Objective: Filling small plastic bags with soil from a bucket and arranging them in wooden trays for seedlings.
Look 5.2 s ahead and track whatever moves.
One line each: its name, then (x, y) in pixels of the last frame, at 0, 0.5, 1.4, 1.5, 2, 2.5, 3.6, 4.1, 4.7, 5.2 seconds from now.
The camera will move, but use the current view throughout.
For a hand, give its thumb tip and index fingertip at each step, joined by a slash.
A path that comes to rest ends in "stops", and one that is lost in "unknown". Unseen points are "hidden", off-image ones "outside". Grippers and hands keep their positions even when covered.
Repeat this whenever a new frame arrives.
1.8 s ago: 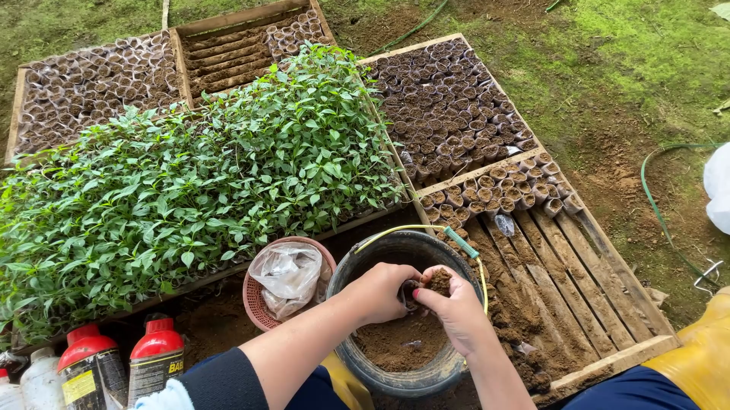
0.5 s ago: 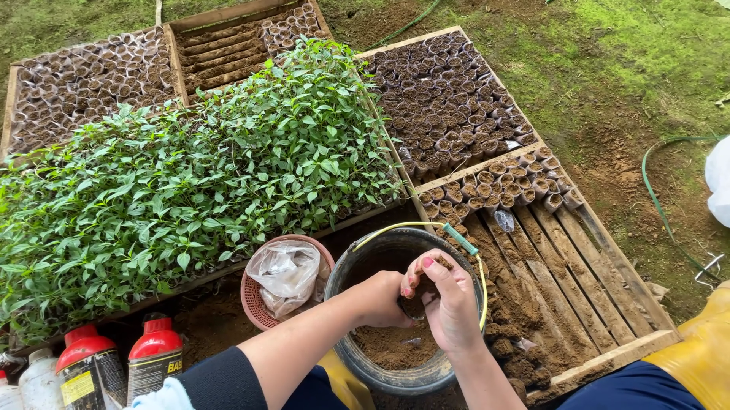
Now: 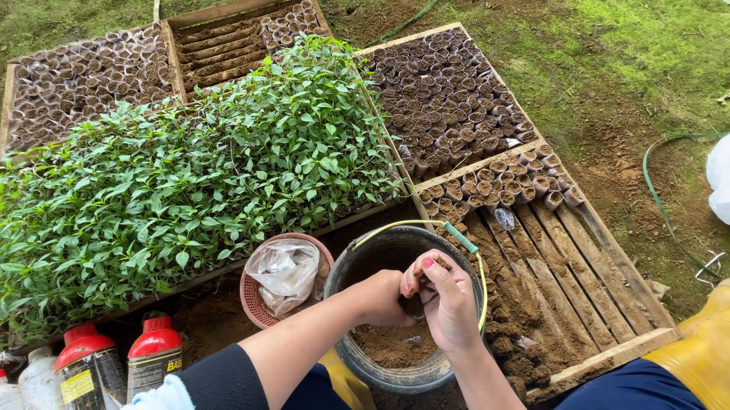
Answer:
small clear plastic seedling bag: (412, 304) (413, 305) (413, 309) (413, 310) (423, 335) (413, 336) (401, 304) (406, 301) (409, 305) (407, 295)
left hand: (405, 326)/(413, 303) (406, 325)/(413, 305) (401, 330)/(409, 306) (401, 331)/(407, 308) (399, 314)/(409, 315) (381, 321)/(395, 308) (398, 324)/(416, 301) (403, 316)/(418, 292) (406, 327)/(411, 308) (413, 314)/(412, 290)
right hand: (426, 264)/(420, 274) (427, 267)/(422, 274) (426, 269)/(421, 274) (425, 269)/(421, 274) (428, 267)/(424, 274) (425, 347)/(414, 331) (415, 325)/(401, 298) (419, 309)/(409, 295) (434, 314)/(406, 315) (380, 327)/(384, 303)

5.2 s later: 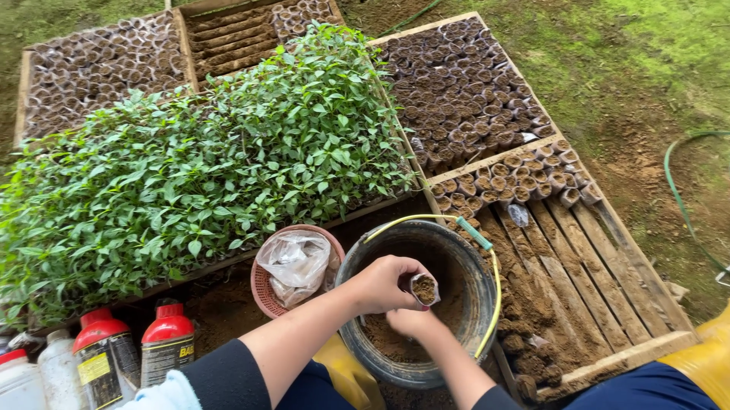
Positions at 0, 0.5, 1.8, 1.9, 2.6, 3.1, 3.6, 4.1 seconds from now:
small clear plastic seedling bag: (424, 289) (419, 294) (416, 302) stops
left hand: (429, 308)/(429, 284) (422, 313)/(425, 292) (413, 326)/(418, 302) stops
right hand: (393, 320)/(398, 296) (403, 319)/(406, 306) (449, 251)/(445, 268) (456, 249)/(452, 266) (448, 260)/(444, 265) (438, 262)/(436, 269) (441, 263)/(438, 268) (437, 264)/(432, 272)

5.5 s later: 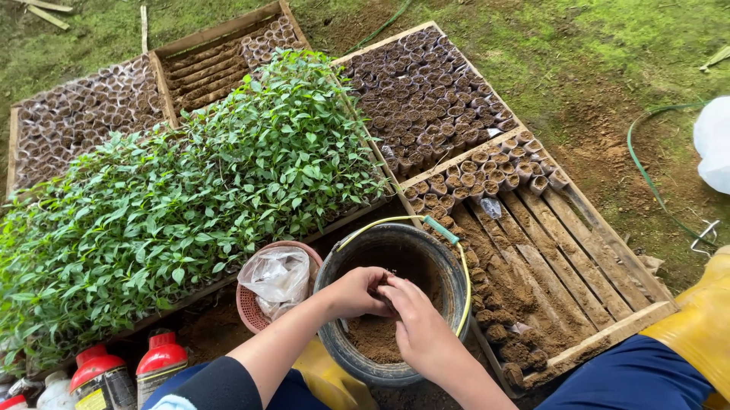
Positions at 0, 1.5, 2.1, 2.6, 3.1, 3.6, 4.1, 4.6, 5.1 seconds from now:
small clear plastic seedling bag: (383, 289) (530, 343) (540, 340) hidden hidden hidden hidden hidden hidden
small clear plastic seedling bag: (407, 332) (407, 332) (407, 332) (407, 332) (408, 326) (408, 321) (412, 321) (414, 304) (415, 300)
left hand: (387, 311)/(397, 292) (413, 356)/(428, 334) (375, 340)/(398, 314) (388, 341)/(398, 307) (389, 362)/(388, 341) (382, 349)/(389, 326) (396, 315)/(406, 290) (397, 292)/(404, 278) (400, 302)/(408, 272)
right hand: (405, 326)/(382, 291) (548, 363)/(528, 336) (559, 354)/(544, 330) (449, 314)/(440, 308) (427, 350)/(418, 352) (418, 330)/(409, 311) (420, 333)/(409, 302) (421, 319)/(412, 299) (421, 316)/(416, 296)

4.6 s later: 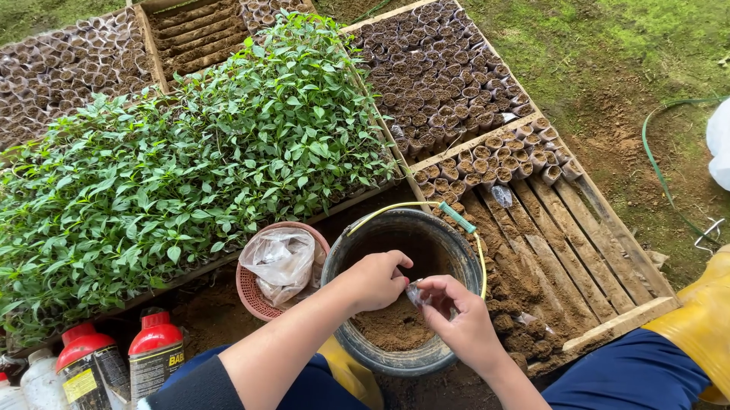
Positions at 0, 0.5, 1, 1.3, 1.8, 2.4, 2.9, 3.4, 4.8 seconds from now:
small clear plastic seedling bag: (415, 294) (417, 290) (420, 290) (415, 298) (413, 303) (413, 310) (409, 314) (403, 317) (404, 309)
left hand: (400, 282)/(407, 268) (403, 292)/(411, 262) (405, 284)/(414, 264) (407, 291)/(421, 274) (404, 293)/(422, 282) (404, 296)/(421, 288) (399, 300)/(414, 294) (392, 311)/(406, 305) (382, 319)/(392, 308)
right hand: (423, 311)/(415, 290) (424, 308)/(421, 288) (431, 303)/(431, 293) (417, 308)/(419, 292) (420, 306)/(422, 288) (420, 310)/(418, 298) (421, 310)/(416, 301) (418, 314)/(412, 306) (415, 316)/(409, 307)

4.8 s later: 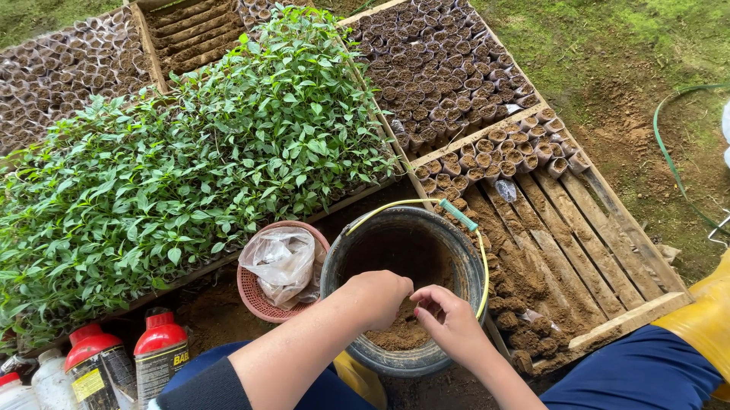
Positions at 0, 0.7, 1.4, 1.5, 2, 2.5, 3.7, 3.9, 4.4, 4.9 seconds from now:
small clear plastic seedling bag: (407, 305) (389, 306) (402, 294) (403, 295) (410, 284) (406, 282) (412, 275) (410, 274) (417, 241) (407, 268)
left hand: (384, 316)/(394, 305) (368, 308)/(379, 303) (383, 312)/(401, 273) (386, 320)/(406, 270) (396, 288)/(406, 252) (394, 284)/(405, 251) (394, 275)/(397, 267) (399, 274)/(397, 272) (375, 252)/(366, 241) (385, 263)/(389, 266)
right hand: (418, 312)/(411, 303) (405, 330)/(391, 328) (418, 294)/(415, 279) (418, 294)/(415, 281) (422, 287)/(422, 280) (405, 292)/(413, 287) (418, 287)/(418, 284) (412, 292)/(415, 289) (378, 290)/(377, 276) (410, 327)/(400, 316)

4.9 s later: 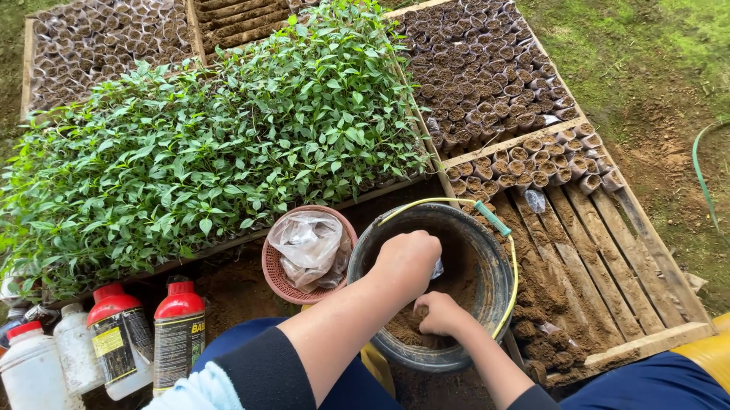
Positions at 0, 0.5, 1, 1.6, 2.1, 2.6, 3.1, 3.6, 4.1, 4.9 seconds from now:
small clear plastic seedling bag: (437, 269) (432, 276) (437, 279) (439, 277) (447, 279) (438, 280) (437, 284) (433, 288) (439, 292) (443, 289)
left hand: (415, 262)/(419, 265) (415, 270)/(414, 277) (429, 284)/(433, 277) (431, 282)/(433, 273) (438, 280)/(451, 278) (420, 288)/(445, 255) (431, 301)/(441, 280) (435, 306)/(440, 293) (438, 312)/(439, 299) (446, 315)/(450, 294)
right hand: (426, 328)/(417, 317) (468, 233)/(467, 236) (490, 228)/(477, 243) (489, 233)/(474, 260) (441, 275)/(449, 266) (450, 277)/(449, 267) (483, 248)/(473, 248) (490, 235)/(477, 248) (477, 243)/(463, 263) (453, 293)/(446, 270)

